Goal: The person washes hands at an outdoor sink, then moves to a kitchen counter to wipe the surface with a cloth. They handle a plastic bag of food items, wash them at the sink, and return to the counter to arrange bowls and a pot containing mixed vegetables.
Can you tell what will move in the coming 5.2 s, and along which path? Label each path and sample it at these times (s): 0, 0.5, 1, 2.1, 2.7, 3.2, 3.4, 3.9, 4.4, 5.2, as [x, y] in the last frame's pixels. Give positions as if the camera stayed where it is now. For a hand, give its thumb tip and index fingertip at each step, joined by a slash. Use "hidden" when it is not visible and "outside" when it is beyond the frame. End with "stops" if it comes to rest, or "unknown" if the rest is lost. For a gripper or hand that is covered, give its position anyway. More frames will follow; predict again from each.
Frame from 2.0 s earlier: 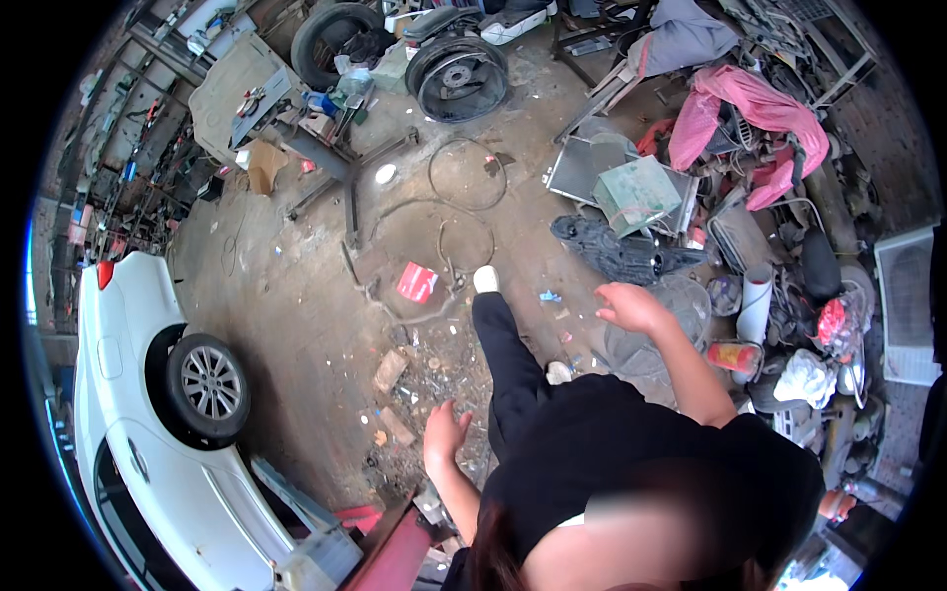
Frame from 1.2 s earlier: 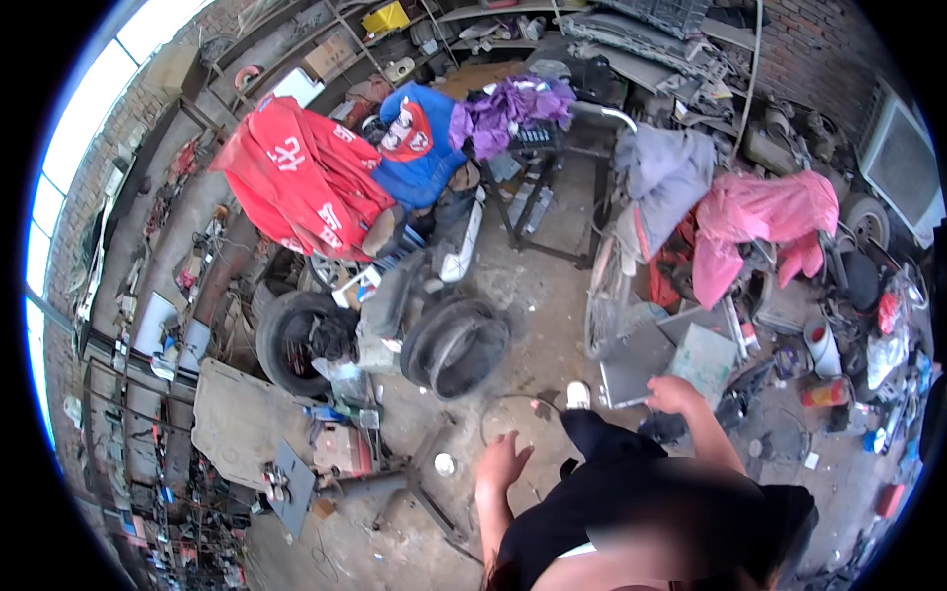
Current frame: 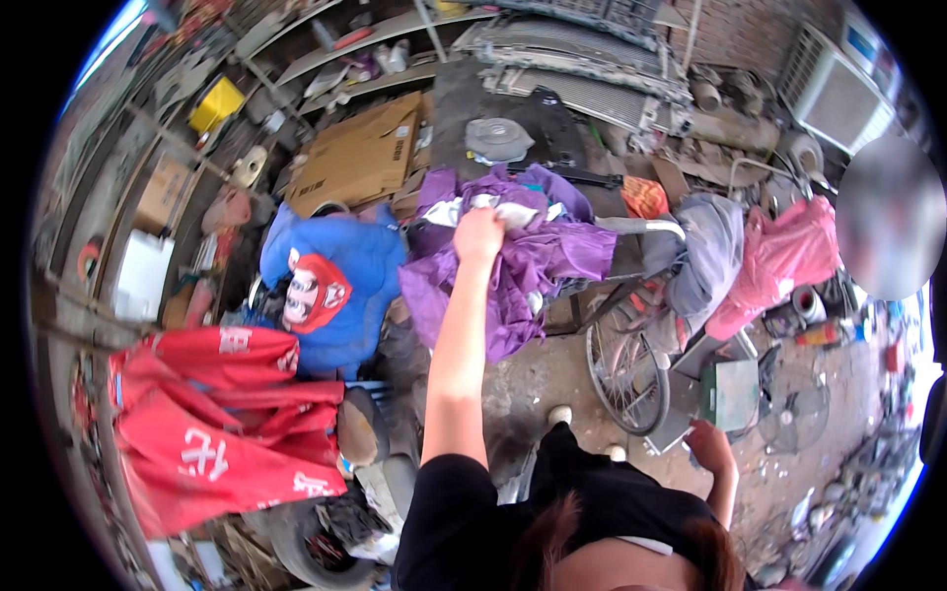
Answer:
white wiping cloth: [511, 214] [429, 146] [762, 490] [855, 519] [905, 455] hidden hidden hidden hidden hidden
left hand: [499, 223]/[491, 212] [407, 163]/[420, 125] [766, 475]/[766, 473] [850, 519]/[850, 517] [898, 451]/[898, 449] unknown
right hand: [686, 441]/[690, 430] [697, 474]/[706, 462] [727, 567]/[733, 567] [848, 534]/[847, 535] [904, 460]/[903, 461] unknown

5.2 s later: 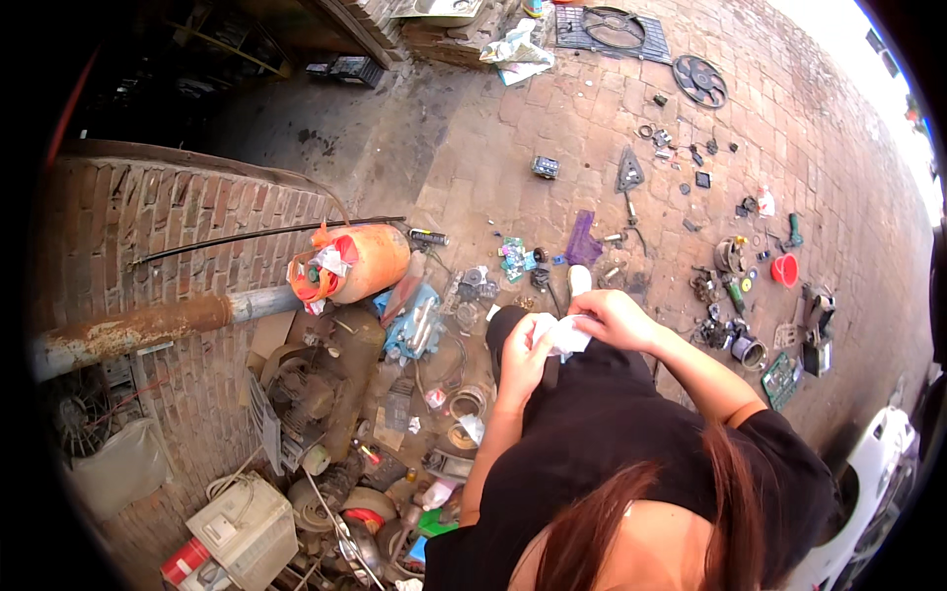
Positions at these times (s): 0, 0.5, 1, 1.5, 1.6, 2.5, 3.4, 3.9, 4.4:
white wiping cloth: [565, 335] [458, 157] [396, 19] outside outside outside [429, 8] [439, 4] [436, 2]
metal faucet handle: hidden hidden outside outside outside outside [413, 2] outside outside
left hand: [554, 329]/[554, 322] [455, 149]/[463, 147] [397, 23]/[401, 18] outside outside outside outside/[456, 1] outside outside
right hand: [577, 326]/[578, 317] [467, 151]/[469, 149] [395, 17]/[400, 11] outside outside outside outside outside outside

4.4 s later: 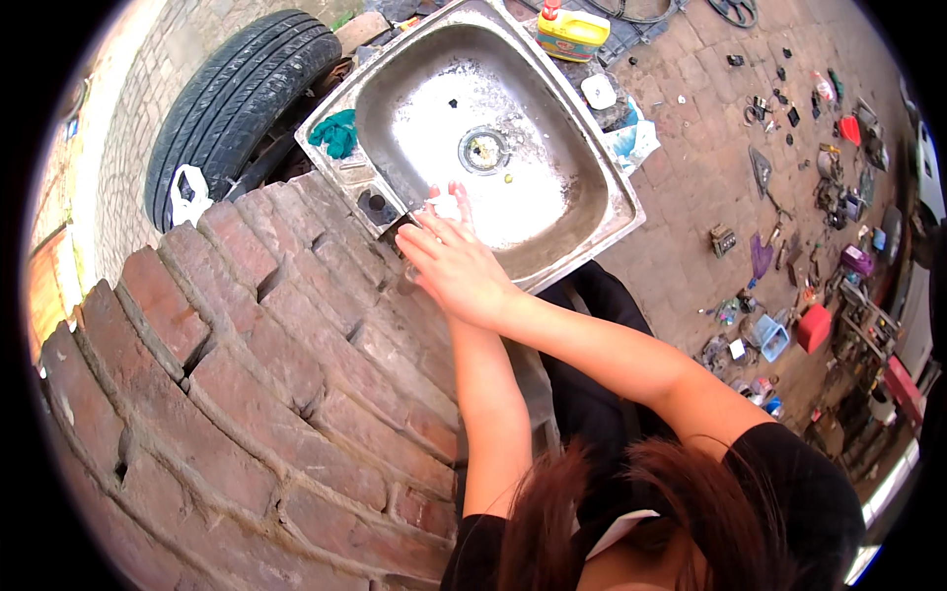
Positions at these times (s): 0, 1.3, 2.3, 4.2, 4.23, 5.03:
white wiping cloth: [444, 207] [514, 466] [409, 548] outside outside outside
metal faucet handle: [413, 269] [425, 429] hidden hidden hidden hidden
left hand: [433, 197]/[444, 188] [509, 470]/[522, 463] [407, 543]/[401, 534] outside outside outside
right hand: [422, 277]/[407, 239] [566, 443]/[556, 436] [410, 559]/[401, 556] outside outside outside

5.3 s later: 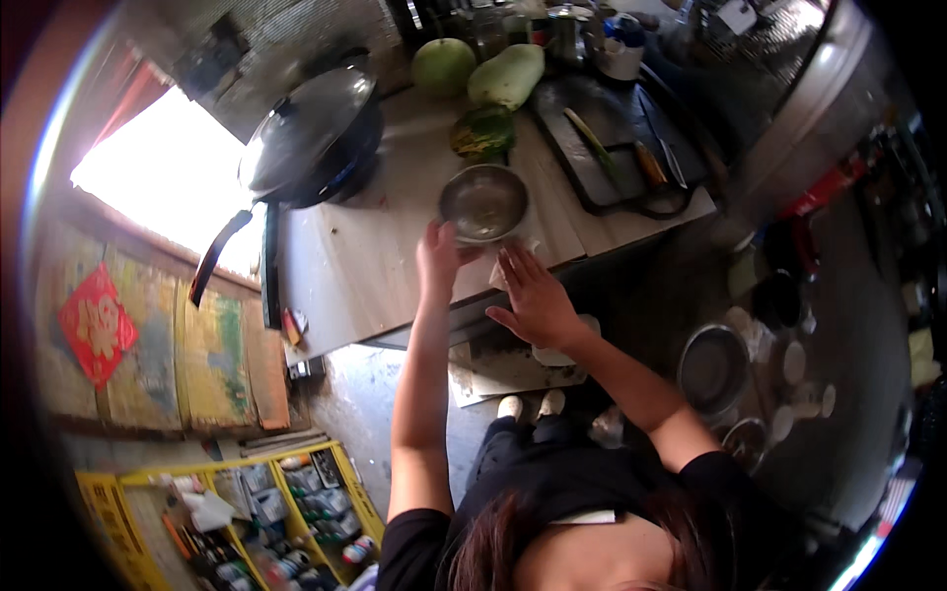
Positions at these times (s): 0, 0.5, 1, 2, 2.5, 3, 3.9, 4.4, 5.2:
white wiping cloth: [506, 267] [482, 273] [452, 164] [390, 243] [379, 277] [378, 305] [372, 214] [319, 265] [358, 224]
small steel bowl: [484, 204] [521, 190] stops
small red and yellow box with clear wrapper: [293, 327] [293, 327] [293, 327] [293, 327] [296, 317] [293, 325] [256, 443] [253, 426] [258, 456]
left hand: [448, 222]/[455, 219] [453, 232]/[443, 222] [322, 362]/[319, 350] [300, 326]/[287, 323] [306, 327]/[288, 325] [300, 335]/[285, 331] [267, 442]/[260, 447] [263, 428]/[255, 432] [266, 456]/[261, 461]
right hand: [494, 307]/[509, 254] [453, 312]/[475, 263] [442, 190]/[442, 187] [393, 232]/[393, 230] [390, 266]/[394, 259] [383, 298]/[389, 293] [367, 217]/[375, 216] [325, 262]/[327, 261] [364, 242]/[361, 222]

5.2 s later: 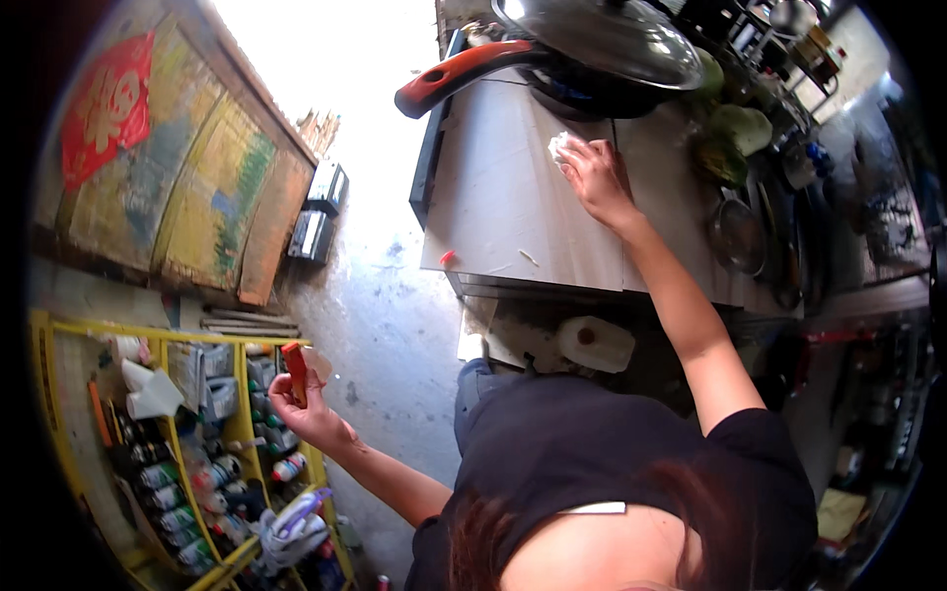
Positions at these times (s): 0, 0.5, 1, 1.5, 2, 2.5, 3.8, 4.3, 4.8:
white wiping cloth: [561, 149] [494, 128] [499, 103] [506, 59] [499, 76] [532, 67] [465, 162] [503, 116] [420, 240]
small red and yellow box with clear wrapper: [297, 371] [311, 371] [299, 391] [298, 381] [290, 355] [312, 367] [334, 478] [320, 486] [316, 483]
left hand: [305, 371]/[290, 374] [317, 371]/[304, 376] [305, 388]/[295, 393] [302, 379]/[291, 384] [296, 353]/[284, 358] [320, 364]/[307, 368] [342, 474]/[329, 480] [323, 495]/[311, 499] [324, 481]/[312, 486]
right hand: [560, 172]/[561, 149] [465, 157]/[484, 120] [502, 98]/[496, 93] [511, 71]/[498, 61] [502, 80]/[495, 73] [494, 84]/[534, 65] [473, 173]/[459, 170] [483, 133]/[476, 126] [415, 249]/[407, 255]

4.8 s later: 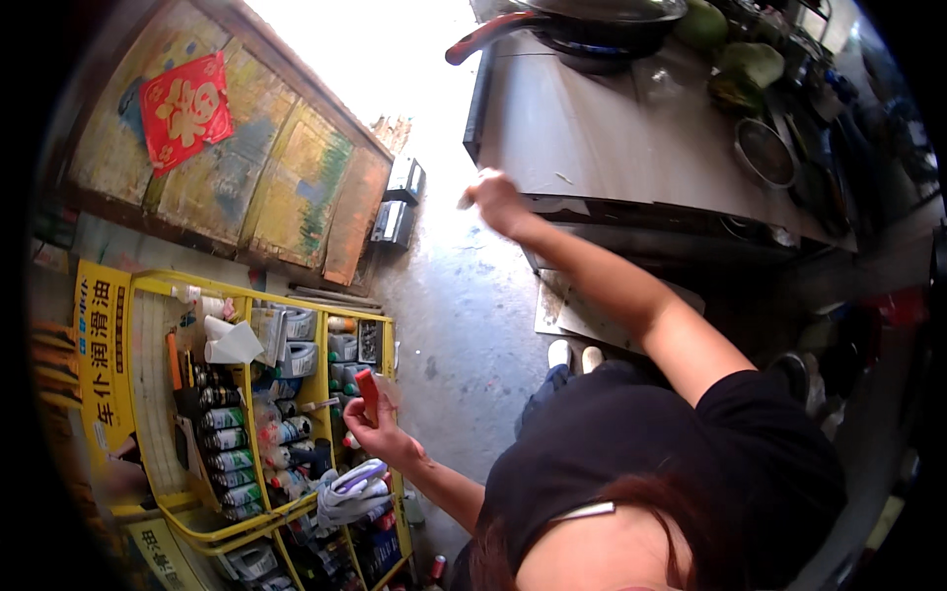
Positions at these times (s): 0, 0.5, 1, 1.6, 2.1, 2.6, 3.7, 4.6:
white wiping cloth: [476, 189] [654, 129] [460, 209] [572, 111] [471, 202] [552, 96] [612, 93] [520, 187]
small red and yellow box with clear wrapper: [368, 397] [358, 408] [357, 380] [351, 414] [355, 375] [349, 414] [366, 362] [377, 332]
left hand: [377, 396]/[365, 402] [366, 408]/[354, 413] [364, 381]/[350, 385] [357, 413]/[346, 418] [360, 379]/[347, 383] [357, 410]/[346, 415] [374, 362]/[360, 366] [389, 334]/[372, 333]
right hand: [473, 197]/[466, 203] [643, 137]/[636, 132] [462, 199]/[458, 198] [582, 100]/[584, 102] [478, 188]/[477, 191] [555, 92]/[546, 100] [611, 82]/[603, 97] [533, 188]/[525, 182]

